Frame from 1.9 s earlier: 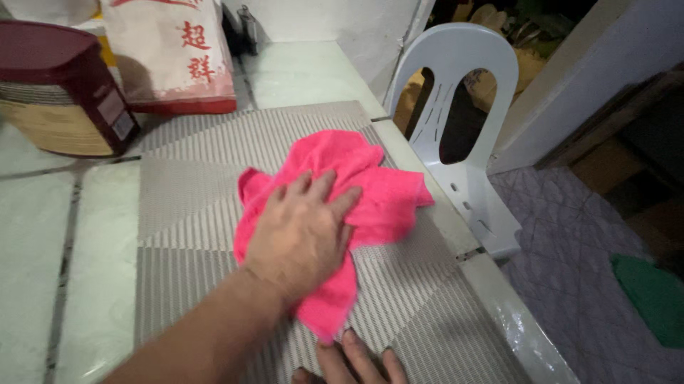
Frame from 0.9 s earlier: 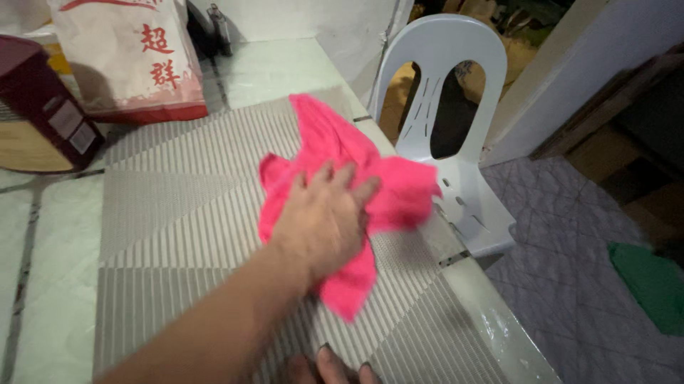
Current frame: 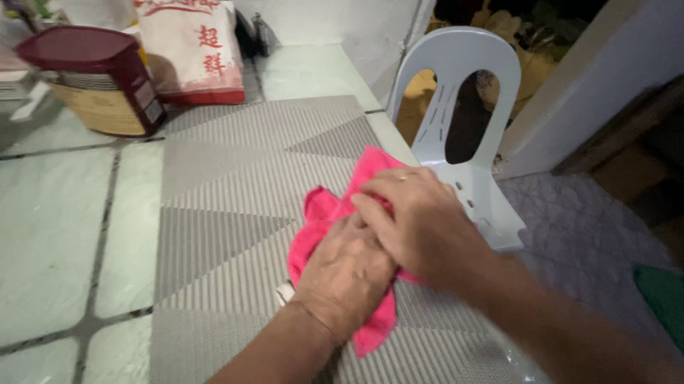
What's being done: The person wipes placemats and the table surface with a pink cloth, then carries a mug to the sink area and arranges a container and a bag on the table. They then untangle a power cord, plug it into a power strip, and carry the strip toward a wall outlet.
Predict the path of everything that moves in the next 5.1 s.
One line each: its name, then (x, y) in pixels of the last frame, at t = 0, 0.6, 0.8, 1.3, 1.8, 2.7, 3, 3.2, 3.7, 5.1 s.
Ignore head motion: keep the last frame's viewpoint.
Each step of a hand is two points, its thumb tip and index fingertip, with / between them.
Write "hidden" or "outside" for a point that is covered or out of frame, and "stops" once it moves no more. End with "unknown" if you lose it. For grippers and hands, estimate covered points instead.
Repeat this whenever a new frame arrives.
pink cloth: (353, 240) (398, 290) (400, 293) (325, 343) (163, 382) outside outside outside outside outside
left hand: (384, 262)/(393, 246) (419, 329)/(419, 317) (430, 330)/(425, 324) outside outside/(174, 364) outside outside outside outside outside
right hand: (366, 216)/(371, 207) (352, 225)/(362, 189) (354, 228)/(366, 189) (360, 238)/(375, 185) (303, 312)/(328, 243) (260, 351)/(285, 278) outside/(122, 378) outside/(189, 346) outside/(184, 340) outside

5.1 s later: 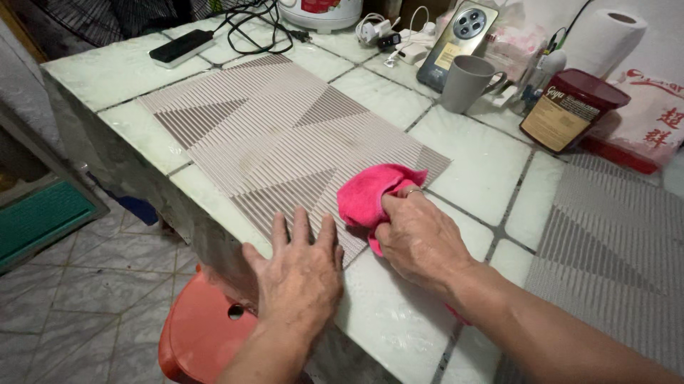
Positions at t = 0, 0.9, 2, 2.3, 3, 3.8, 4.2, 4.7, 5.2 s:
pink cloth: (379, 203) (377, 196) (461, 221) (490, 219) (399, 282) hidden hidden hidden hidden
left hand: (339, 252)/(327, 212) (349, 243)/(325, 203) (379, 247)/(351, 195) (459, 236)/(422, 186) (436, 288)/(317, 198) unknown
right hand: (383, 228)/(388, 223) (382, 228)/(382, 212) (457, 202)/(448, 196) (473, 180)/(454, 164) (369, 163)/(347, 185) unknown

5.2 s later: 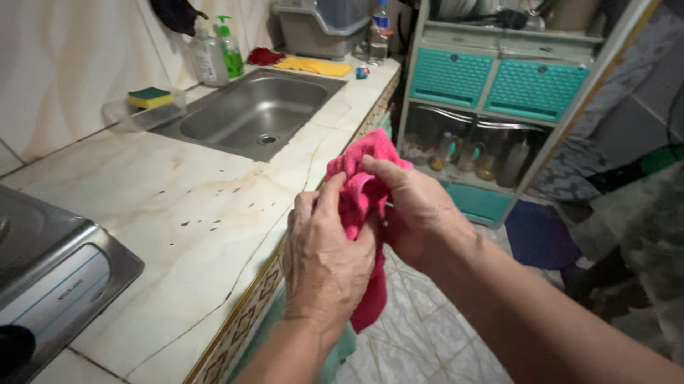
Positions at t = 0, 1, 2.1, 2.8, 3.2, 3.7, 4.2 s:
pink cloth: (363, 197) (264, 201) (161, 254) (161, 254) hidden hidden hidden
left hand: (371, 217)/(340, 169) (247, 209)/(240, 186) (225, 218)/(205, 187) (395, 201)/(395, 199) (608, 255)/(594, 251) outside unknown
right hand: (369, 155)/(361, 163) (302, 178)/(292, 186) (251, 216)/(246, 220) (415, 202)/(401, 210) (633, 261)/(591, 264) outside unknown

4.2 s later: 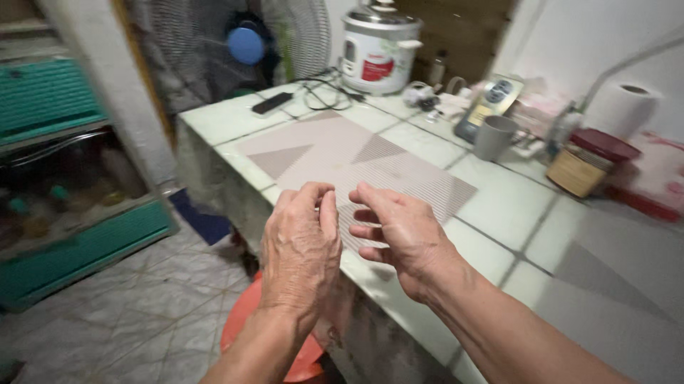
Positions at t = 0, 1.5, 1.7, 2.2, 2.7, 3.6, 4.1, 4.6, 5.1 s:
white and red Chicharap bag: (654, 176) (654, 176) (654, 176) (654, 176) (654, 176) (654, 176) (654, 176) (660, 161) outside
left hand: (329, 195)/(329, 192) (615, 174)/(606, 161) (616, 164)/(608, 149) (609, 145)/(601, 133) (656, 151)/(650, 139) outside/(675, 129) outside/(651, 139) (678, 172)/(624, 155) (678, 173)/(633, 159)
right hand: (361, 188)/(350, 202) (621, 178)/(599, 191) (625, 166)/(603, 181) (627, 145)/(610, 161) (666, 155)/(643, 164) outside outside (683, 181)/(678, 191) outside

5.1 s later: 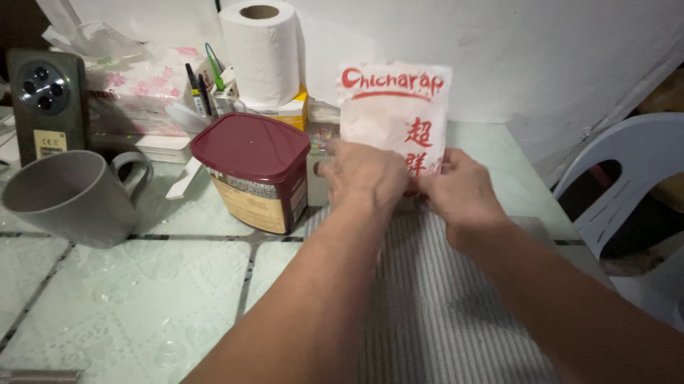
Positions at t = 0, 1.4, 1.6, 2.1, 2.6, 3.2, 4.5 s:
white and red Chicharap bag: (393, 124) (344, 94) (329, 126) stops
maroon lidded container: (254, 173) (254, 173) (254, 173) (254, 173) (254, 173) (267, 165) (266, 147)
clear glass holding pens and plastic spoons: (195, 123) (195, 123) (195, 123) (195, 123) (195, 123) (195, 123) (172, 129)
left hand: (388, 165)/(333, 151) (398, 146)/(328, 105) (401, 145)/(337, 104) (395, 139)/(361, 105) (242, 139)/(213, 99) (226, 145)/(198, 149) (202, 134)/(196, 129)
right hand: (414, 171)/(422, 156) (405, 145)/(394, 149) (400, 143)/(388, 151) (397, 134)/(394, 132) (306, 184)/(326, 142) (267, 183)/(292, 139) (260, 152)/(301, 111)

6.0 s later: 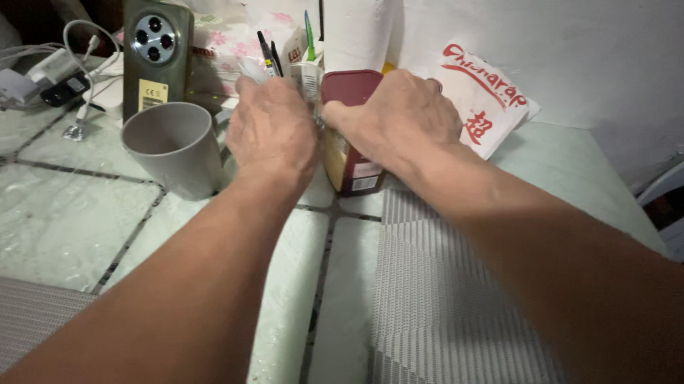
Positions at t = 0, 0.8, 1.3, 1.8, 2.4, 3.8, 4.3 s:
white and red Chicharap bag: (479, 107) (479, 107) (479, 107) (479, 107) (468, 119) (458, 106) (469, 109)
maroon lidded container: (355, 133) (340, 124) (363, 129) stops
clear glass holding pens and plastic spoons: (273, 96) (291, 122) stops
left hand: (296, 105)/(292, 103) (310, 112)/(297, 94) (358, 172)/(337, 107) (421, 162)/(399, 121) (440, 166)/(399, 161) (460, 157)/(418, 131) (467, 183)/(427, 148)
right hand: (331, 115)/(382, 119) (308, 82)/(398, 66) (419, 86)/(453, 81) (491, 134)/(540, 127) (463, 140)/(461, 145) (457, 148)/(472, 129) (477, 157)/(516, 137)

